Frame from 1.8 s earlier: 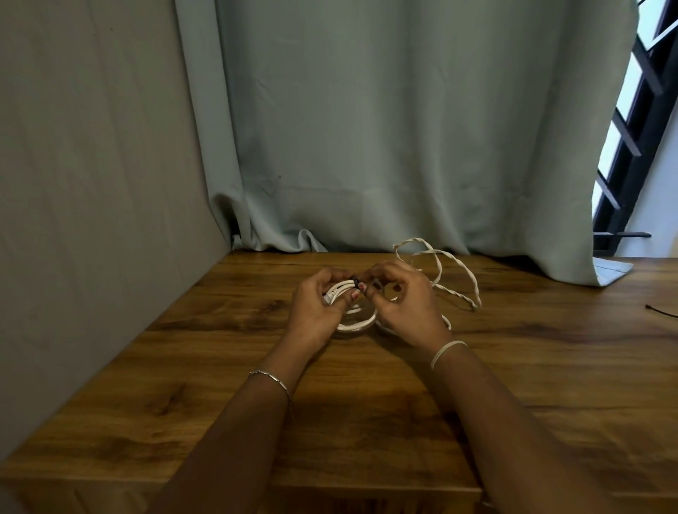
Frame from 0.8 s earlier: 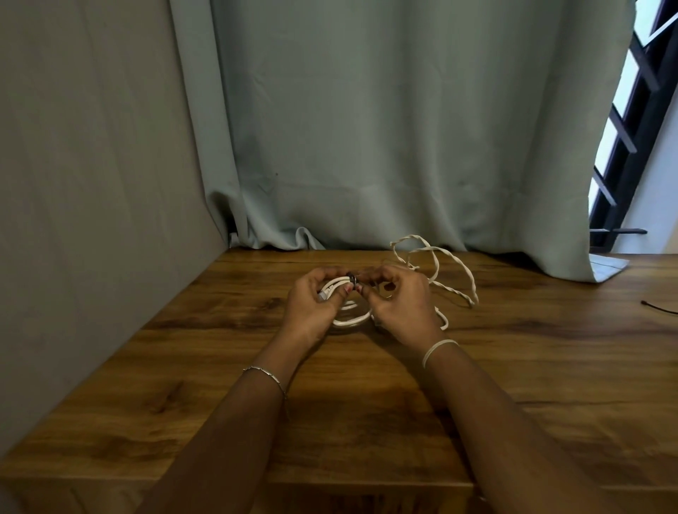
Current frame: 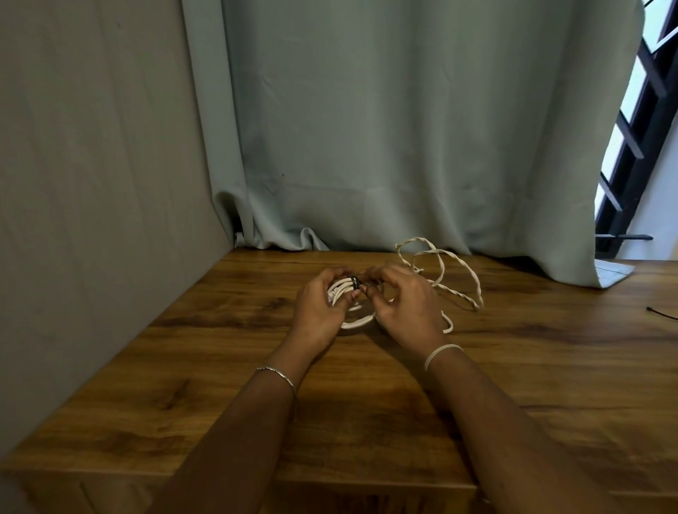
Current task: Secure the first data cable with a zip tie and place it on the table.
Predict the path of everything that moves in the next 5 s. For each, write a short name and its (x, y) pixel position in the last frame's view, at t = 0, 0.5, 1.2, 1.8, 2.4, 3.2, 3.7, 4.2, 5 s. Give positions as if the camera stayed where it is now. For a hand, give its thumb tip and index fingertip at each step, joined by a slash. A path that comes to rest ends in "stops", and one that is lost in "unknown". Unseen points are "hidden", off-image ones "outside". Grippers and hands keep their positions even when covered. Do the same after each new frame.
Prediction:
left hand: (359, 290)/(352, 267) (361, 292)/(354, 275) (359, 289)/(355, 266) (358, 289)/(360, 270) (358, 287)/(357, 269) (359, 287)/(359, 268) (363, 291)/(363, 274) stops

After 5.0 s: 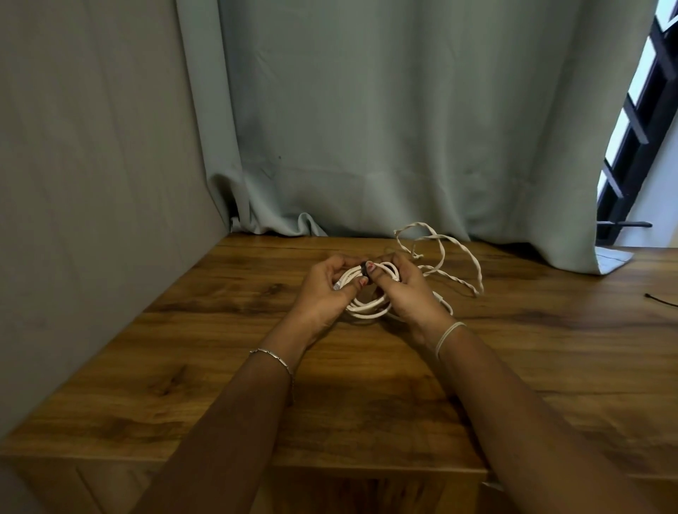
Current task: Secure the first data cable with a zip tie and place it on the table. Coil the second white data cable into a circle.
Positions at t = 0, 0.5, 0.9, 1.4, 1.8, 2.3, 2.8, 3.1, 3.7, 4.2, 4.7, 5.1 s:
coiled white cable with black zip tie: (367, 290) (363, 287) (449, 303) (665, 353) outside outside (654, 340) stops
twisted white data cable: (438, 266) (438, 266) (438, 266) (438, 266) (438, 266) (438, 266) (438, 266) (438, 266) (438, 266) (426, 266) (402, 248) (394, 245)
left hand: (364, 280)/(367, 262) (361, 278)/(359, 262) (451, 295)/(447, 284) (651, 337)/(666, 344) (673, 326)/outside (642, 303)/(659, 322) (612, 289)/(629, 319) (588, 297)/(603, 316) (505, 296)/(510, 292) (428, 313)/(421, 308) (391, 232)/(382, 241) (413, 230)/(431, 251)
right hand: (365, 265)/(365, 266) (379, 257)/(362, 271) (469, 290)/(460, 290) outside outside outside outside outside (532, 299)/(528, 286) (430, 304)/(427, 292) (405, 245)/(411, 246) (409, 244)/(418, 246)

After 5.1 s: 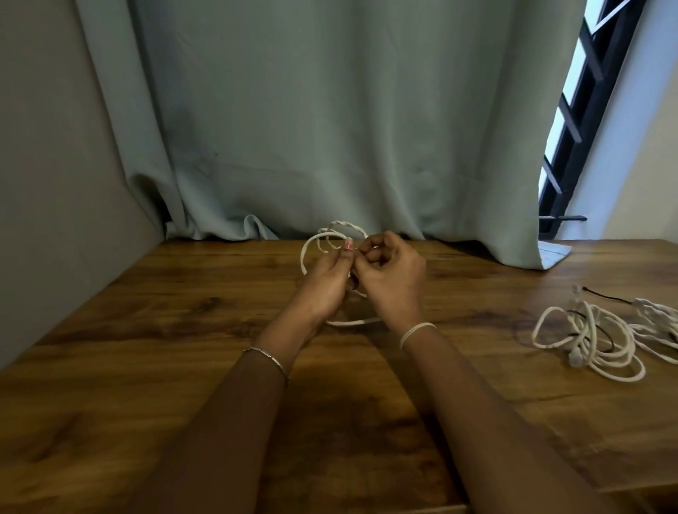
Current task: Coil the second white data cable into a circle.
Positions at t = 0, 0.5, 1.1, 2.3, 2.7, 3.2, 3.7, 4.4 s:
twisted white data cable: (335, 252) (399, 274) (380, 294) (359, 271) (362, 283) (355, 281) (337, 275) (312, 278)
left hand: (354, 235)/(375, 257) (357, 258)/(343, 280) (275, 217)/(292, 236) (307, 224)/(323, 238) (277, 228)/(305, 242) (324, 247)/(348, 283) (319, 235)/(333, 262) (258, 218)/(287, 232)
right hand: (352, 250)/(360, 252) (341, 277)/(329, 256) (296, 299)/(299, 300) (326, 291)/(326, 282) (297, 302)/(304, 297) (334, 266)/(347, 263) (343, 251)/(336, 260) (309, 282)/(310, 283)

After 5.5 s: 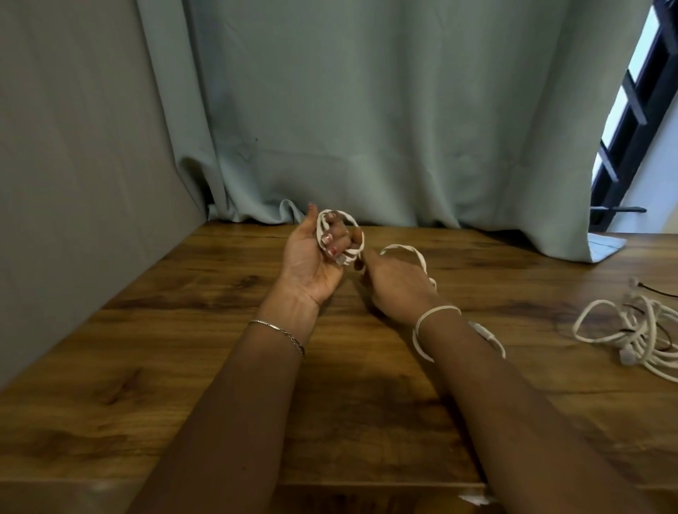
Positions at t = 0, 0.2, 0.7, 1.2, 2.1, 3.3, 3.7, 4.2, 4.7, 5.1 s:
twisted white data cable: (347, 244) (333, 249) (329, 248) (372, 267) (377, 267) (319, 235) (351, 253) (358, 253) stops
left hand: (315, 202)/(334, 218) (294, 208)/(314, 218) (336, 220)/(341, 249) (377, 243)/(373, 279) (376, 241)/(356, 269) (301, 230)/(295, 240) (340, 234)/(331, 245) (347, 226)/(339, 240) (360, 235)/(350, 254) (359, 237)/(353, 255)
right hand: (366, 275)/(361, 263) (343, 283)/(351, 284) (351, 286)/(349, 278) (387, 256)/(382, 255) (431, 234)/(427, 237) (427, 224)/(421, 226) (372, 250)/(351, 229) (354, 263)/(359, 227) (376, 256)/(367, 243) (398, 230)/(391, 231)

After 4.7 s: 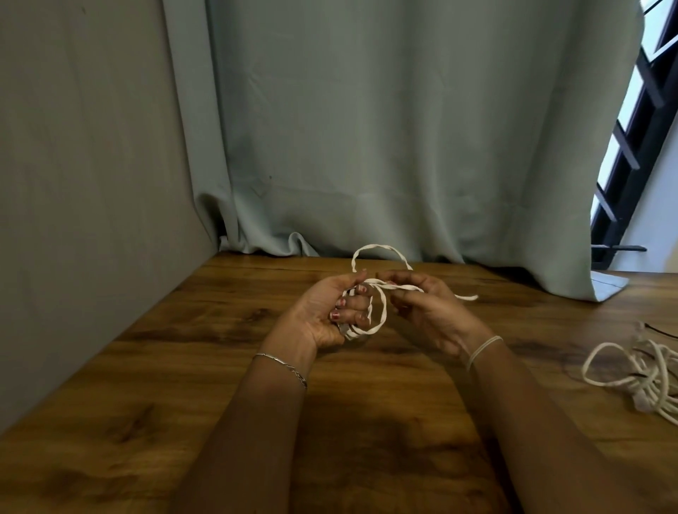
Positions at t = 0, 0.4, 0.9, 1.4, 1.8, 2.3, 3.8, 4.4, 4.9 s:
twisted white data cable: (370, 294) (373, 291) (380, 290) (373, 304) (342, 284) (346, 298) (364, 278) (383, 306) (384, 301)
left hand: (370, 273)/(361, 292) (369, 274)/(363, 293) (379, 277)/(371, 300) (358, 274)/(353, 288) (344, 256)/(337, 278) (316, 269)/(326, 257) (343, 253)/(372, 255) (376, 264)/(390, 291) (379, 279)/(386, 292)
right hand: (386, 294)/(377, 280) (407, 268)/(400, 270) (399, 282)/(404, 277) (413, 265)/(413, 264) (392, 271)/(392, 274) (378, 292)/(377, 307) (400, 307)/(408, 313) (451, 301)/(450, 307) (427, 264)/(420, 244)

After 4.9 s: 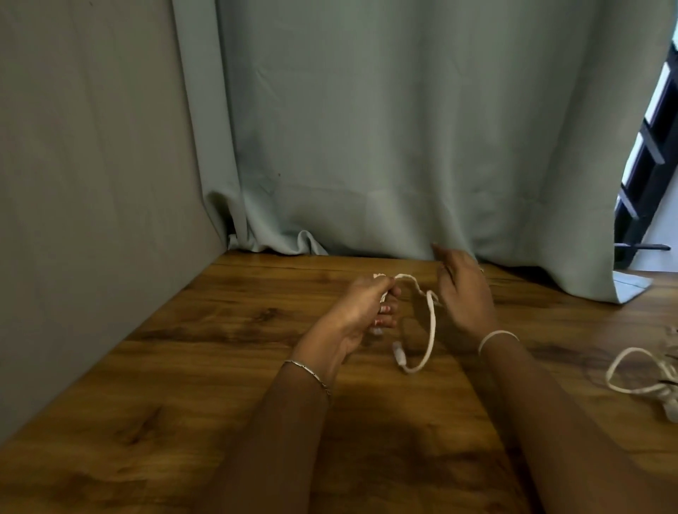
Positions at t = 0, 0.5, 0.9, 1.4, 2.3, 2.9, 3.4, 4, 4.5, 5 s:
twisted white data cable: (397, 302) (386, 296) (370, 295) (350, 286) (399, 322) (371, 299) (352, 288) (380, 301) (347, 282) (344, 288)
left hand: (392, 279)/(399, 293) (380, 274)/(387, 289) (357, 254)/(363, 264) (357, 257)/(357, 270) (427, 293)/(407, 321) (369, 267)/(363, 285) (347, 264)/(338, 276) (382, 261)/(377, 280) (318, 239)/(345, 259) (344, 246)/(353, 269)
right hand: (441, 264)/(434, 243) (391, 274)/(373, 269) (374, 312)/(375, 318) (365, 313)/(367, 312) (410, 292)/(413, 289) (390, 286)/(377, 287) (391, 286)/(388, 284) (414, 268)/(408, 270) (356, 309)/(352, 324) (366, 307)/(354, 318)

